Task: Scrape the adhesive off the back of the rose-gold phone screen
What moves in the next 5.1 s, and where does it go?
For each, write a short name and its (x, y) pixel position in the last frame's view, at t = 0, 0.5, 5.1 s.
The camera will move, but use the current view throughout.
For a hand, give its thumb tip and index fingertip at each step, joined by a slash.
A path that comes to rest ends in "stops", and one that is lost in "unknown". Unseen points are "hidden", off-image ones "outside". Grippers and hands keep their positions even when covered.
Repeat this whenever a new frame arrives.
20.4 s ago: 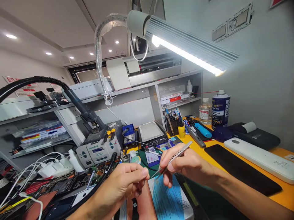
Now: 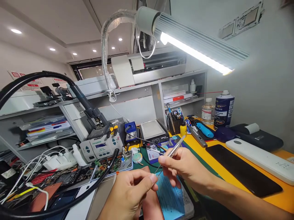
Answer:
metal tweezers: (170, 154) (173, 153) (178, 142)
left hand: (159, 172)/(156, 190) (161, 173)/(162, 191) unknown
right hand: (157, 159)/(164, 175) (158, 158)/(166, 175) (163, 145)/(161, 149)

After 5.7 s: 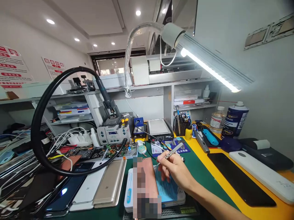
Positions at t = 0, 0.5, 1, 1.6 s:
metal tweezers: (169, 155) (166, 144) (164, 151) (163, 155)
right hand: (156, 155)/(156, 164) (153, 143)/(156, 153) (152, 146)/(153, 150) (152, 154)/(153, 152)

